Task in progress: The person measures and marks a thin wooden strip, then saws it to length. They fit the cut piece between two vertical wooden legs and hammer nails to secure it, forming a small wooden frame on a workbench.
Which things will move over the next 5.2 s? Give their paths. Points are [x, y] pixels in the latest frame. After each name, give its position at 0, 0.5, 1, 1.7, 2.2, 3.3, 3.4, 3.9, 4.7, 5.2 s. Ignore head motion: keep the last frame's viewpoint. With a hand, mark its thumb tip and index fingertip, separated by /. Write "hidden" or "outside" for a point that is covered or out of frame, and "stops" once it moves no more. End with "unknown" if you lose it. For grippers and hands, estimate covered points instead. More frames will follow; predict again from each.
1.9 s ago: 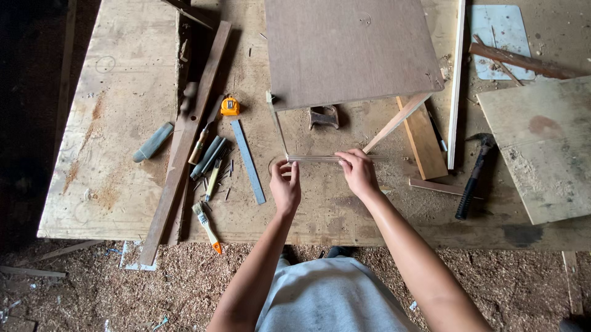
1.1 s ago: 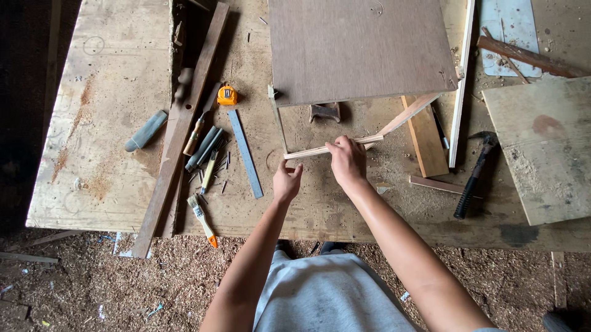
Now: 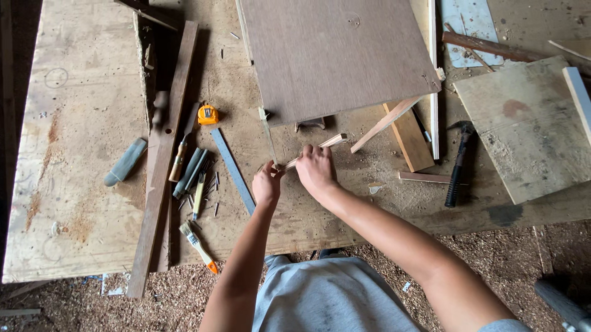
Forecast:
short thin wooden strip: [312, 154] [310, 154] [311, 156] [314, 157] [329, 156] [329, 158] [329, 162] [333, 163] [341, 136] [341, 136]
plywood frame with four thin legs: [339, 57] [339, 57] [339, 57] [339, 57] [339, 57] [339, 57] [339, 57] [339, 57] [330, 18] [325, 6]
left hand: [283, 171]/[274, 160] [281, 172]/[273, 159] [281, 174]/[273, 159] [282, 171]/[271, 161] [289, 168]/[279, 162] [294, 171]/[285, 167] [293, 172]/[285, 168] [292, 173]/[283, 169] [291, 153]/[284, 139] [291, 154]/[280, 138]
right hand: [312, 166]/[313, 162] [312, 163]/[315, 161] [313, 166]/[313, 163] [314, 157]/[313, 155] [333, 158]/[332, 153] [369, 159]/[376, 148] [373, 159]/[383, 141] [370, 160]/[368, 149] [386, 127]/[381, 113] [386, 125]/[379, 112]

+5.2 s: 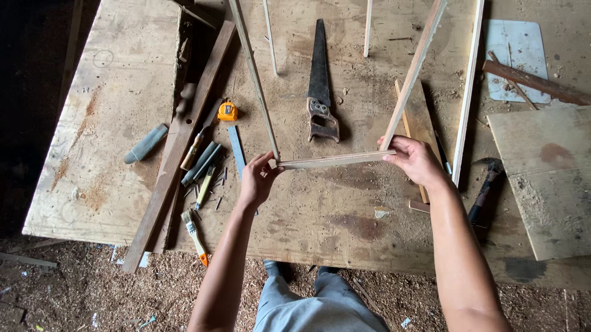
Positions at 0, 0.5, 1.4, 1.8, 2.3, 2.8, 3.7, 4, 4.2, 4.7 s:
short thin wooden strip: [336, 160] [338, 146] [372, 93] [365, 83] [363, 80] [342, 99] [329, 143] [334, 162] [348, 179] [348, 179]
plywood frame with four thin legs: [328, 32] [326, 32] [337, 17] outside outside [328, 5] [328, 5] [328, 5] [328, 5] outside
left hand: [283, 169]/[275, 151] [266, 161]/[262, 139] [276, 97]/[283, 102] [273, 85]/[279, 97] [277, 94]/[261, 84] [394, 113]/[396, 85] [340, 174]/[338, 171] [338, 173]/[338, 171] [363, 136]/[362, 137] [470, 53]/[466, 66]
right hand: [384, 156]/[379, 142] [408, 144]/[399, 127] [466, 91]/[452, 93] [465, 76]/[453, 72] [467, 68]/[456, 59] [443, 93]/[448, 91] [329, 199]/[329, 188] [326, 208]/[330, 202] [375, 162]/[373, 164] [388, 135]/[399, 137]

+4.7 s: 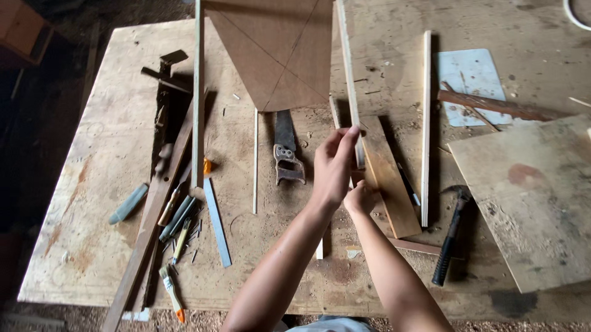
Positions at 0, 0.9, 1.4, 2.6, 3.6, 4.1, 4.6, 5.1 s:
short thin wooden strip: [320, 245] [320, 245] [337, 178] [330, 187] [303, 216] [306, 217] stops
plywood frame with four thin legs: [282, 63] [256, 104] [266, 102] [274, 107] stops
left hand: [355, 130]/[363, 137] [258, 210]/[251, 208] [266, 217]/[261, 216] [275, 220]/[266, 209] [274, 215]/[275, 217] [275, 218]/[272, 215] [275, 220]/[272, 217] [272, 217]/[272, 215]
right hand: [345, 184]/[359, 183] [321, 215]/[333, 221] [338, 210]/[344, 206] [341, 212]/[349, 205] [325, 226]/[327, 220] [336, 233]/[342, 210] [347, 236]/[343, 217] [346, 230]/[344, 216]

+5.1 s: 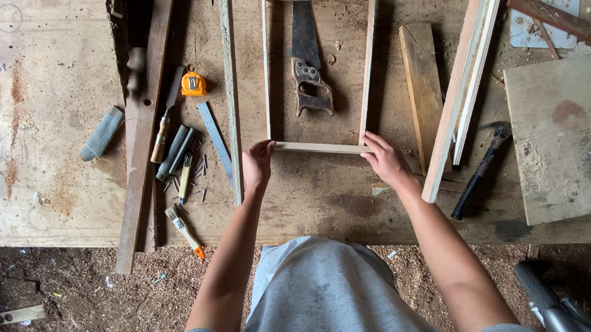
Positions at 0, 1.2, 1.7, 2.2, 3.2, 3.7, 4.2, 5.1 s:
short thin wooden strip: [323, 148] [321, 149] [322, 150] [322, 148] [320, 147] [321, 141] [320, 135] [324, 135]
right hand: [362, 154]/[361, 136] [361, 156]/[364, 140] [365, 157]/[363, 146] [367, 155]/[366, 145] [367, 147]/[367, 141] [371, 142]/[371, 139] [372, 137]/[372, 136] [371, 134]/[375, 137]

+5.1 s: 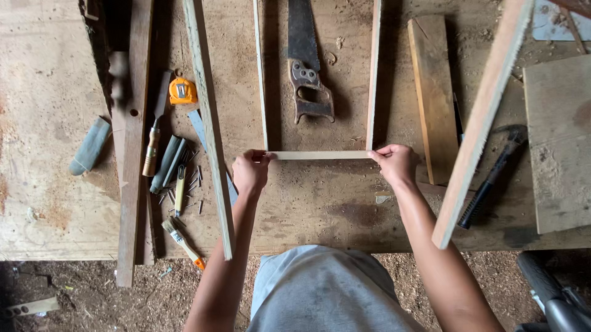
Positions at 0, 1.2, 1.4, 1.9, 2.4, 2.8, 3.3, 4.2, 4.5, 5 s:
short thin wooden strip: [321, 155] [317, 165] [318, 164] [314, 165] [315, 165] [304, 162] [286, 170] [284, 175] [284, 175] [311, 166]
left hand: [272, 155]/[263, 155] [349, 202]/[345, 154] [347, 199]/[347, 152] [350, 189]/[347, 152] [334, 170]/[334, 150] [338, 181]/[342, 152] [309, 182]/[309, 166] [195, 203]/[188, 196] [202, 200]/[198, 195] [289, 175]/[284, 170]
right hand: [371, 154]/[376, 157] [357, 165]/[372, 153] [366, 176]/[377, 164] [340, 184]/[339, 169] [241, 193]/[242, 189] [204, 190]/[206, 186] [283, 186]/[286, 181] [199, 172]/[201, 170] [218, 176]/[214, 171] [325, 172]/[330, 170]

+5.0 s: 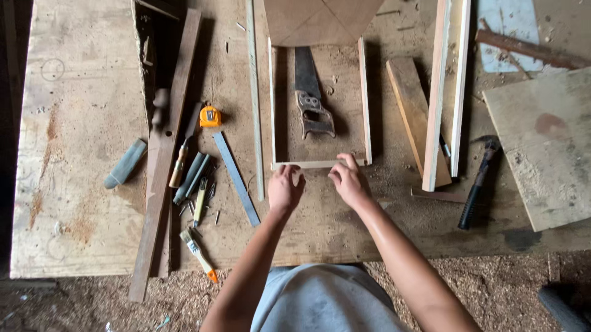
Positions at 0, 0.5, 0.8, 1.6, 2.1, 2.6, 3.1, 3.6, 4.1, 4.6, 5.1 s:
short thin wooden strip: [319, 164] [329, 160] [329, 159] [330, 156] [331, 167] [331, 158] [331, 158] [334, 160] stops
black claw hammer: [479, 181] [479, 181] [479, 181] [479, 181] [479, 181] [479, 181] [479, 181] [479, 181] [479, 181] [490, 172] [426, 186]
left hand: [299, 174]/[295, 171] [284, 160]/[277, 160] [284, 161]/[281, 161] [286, 160]/[285, 161] [359, 161]/[352, 156] [352, 151]/[349, 151] [355, 152]/[353, 153] [376, 159]/[372, 151] [452, 172]/[452, 168] [479, 167]/[476, 164] [386, 153]/[385, 149]
right hand: [331, 176]/[336, 174] [357, 166]/[362, 166] [354, 162]/[355, 161] [358, 157]/[361, 157] [371, 165]/[374, 166] [397, 167]/[397, 164] [397, 165]/[397, 164] [392, 167]/[393, 167] [459, 171]/[459, 169] [490, 168]/[490, 173] [415, 158]/[416, 171]

